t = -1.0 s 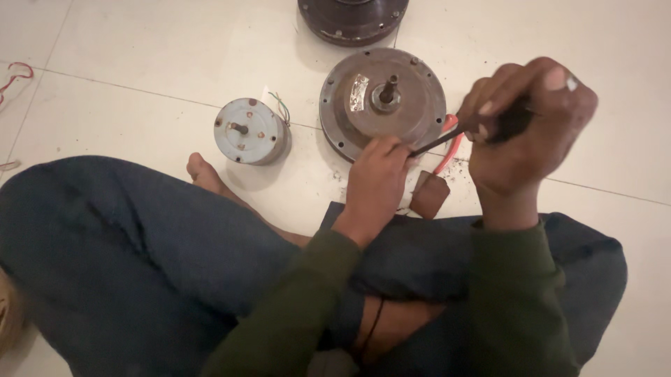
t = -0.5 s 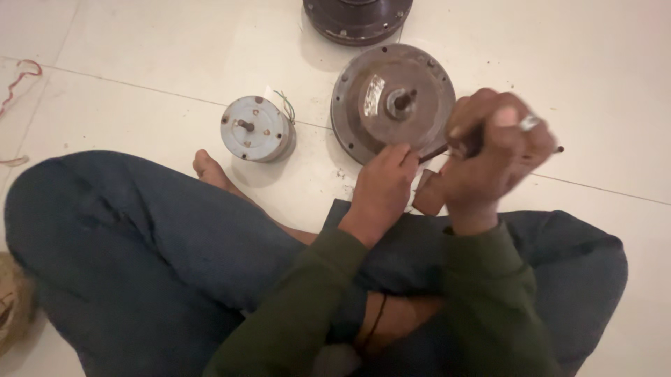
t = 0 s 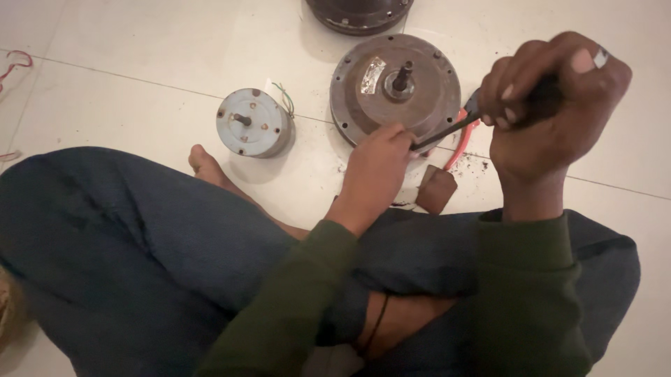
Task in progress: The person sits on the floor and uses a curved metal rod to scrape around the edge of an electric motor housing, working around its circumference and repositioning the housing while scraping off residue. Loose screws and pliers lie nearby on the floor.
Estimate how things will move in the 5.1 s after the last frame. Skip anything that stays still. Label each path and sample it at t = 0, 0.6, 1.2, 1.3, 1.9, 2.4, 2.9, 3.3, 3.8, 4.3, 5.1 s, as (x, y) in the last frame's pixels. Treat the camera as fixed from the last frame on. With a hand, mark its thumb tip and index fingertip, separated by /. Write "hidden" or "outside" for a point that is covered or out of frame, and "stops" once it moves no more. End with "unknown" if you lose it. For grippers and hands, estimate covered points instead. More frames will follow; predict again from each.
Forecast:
curved metal rod with loop handle: (467, 121) (465, 117) (477, 124) (471, 124) (459, 99) (436, 96) (431, 95) (434, 99) (434, 130) (445, 121) (452, 156)
left hand: (416, 156)/(412, 146) (416, 157)/(412, 142) (409, 157)/(407, 143) (409, 157)/(406, 143) (437, 139)/(433, 130) (433, 137)/(425, 127) (415, 146)/(413, 130) (391, 163)/(390, 145) (399, 164)/(398, 145) (398, 159)/(394, 138) (385, 156)/(384, 140)
right hand: (589, 55)/(527, 112) (567, 56)/(512, 114) (579, 97)/(528, 57) (569, 106)/(528, 75) (529, 65)/(482, 69) (482, 89)/(474, 50) (483, 80)/(484, 46) (482, 94)/(474, 50) (485, 136)/(491, 94) (525, 124)/(556, 87) (498, 134)/(497, 122)

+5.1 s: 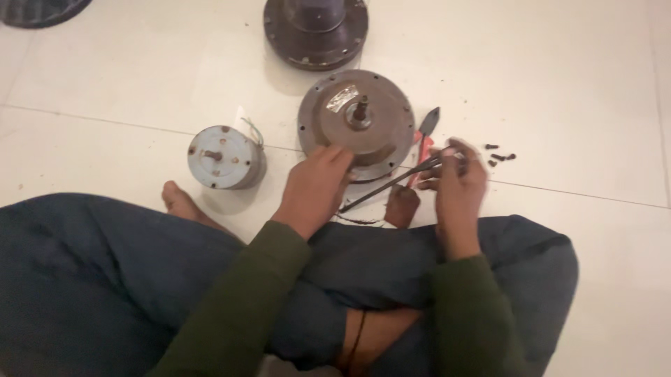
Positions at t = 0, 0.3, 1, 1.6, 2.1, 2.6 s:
curved metal rod with loop handle: (407, 175) (383, 192) stops
small dark screw: (492, 163) (492, 163) (461, 151) (432, 140) (412, 149) (391, 159)
left hand: (350, 179)/(347, 164) (325, 167)/(317, 160) (351, 189)/(345, 177) (333, 169)/(335, 182) (319, 159)/(323, 173) (319, 157)/(324, 172)
right hand: (447, 152)/(446, 141) (417, 177)/(422, 169) (489, 168)/(489, 163) (440, 122)/(438, 118) (400, 164)/(401, 157) (395, 156)/(396, 152)

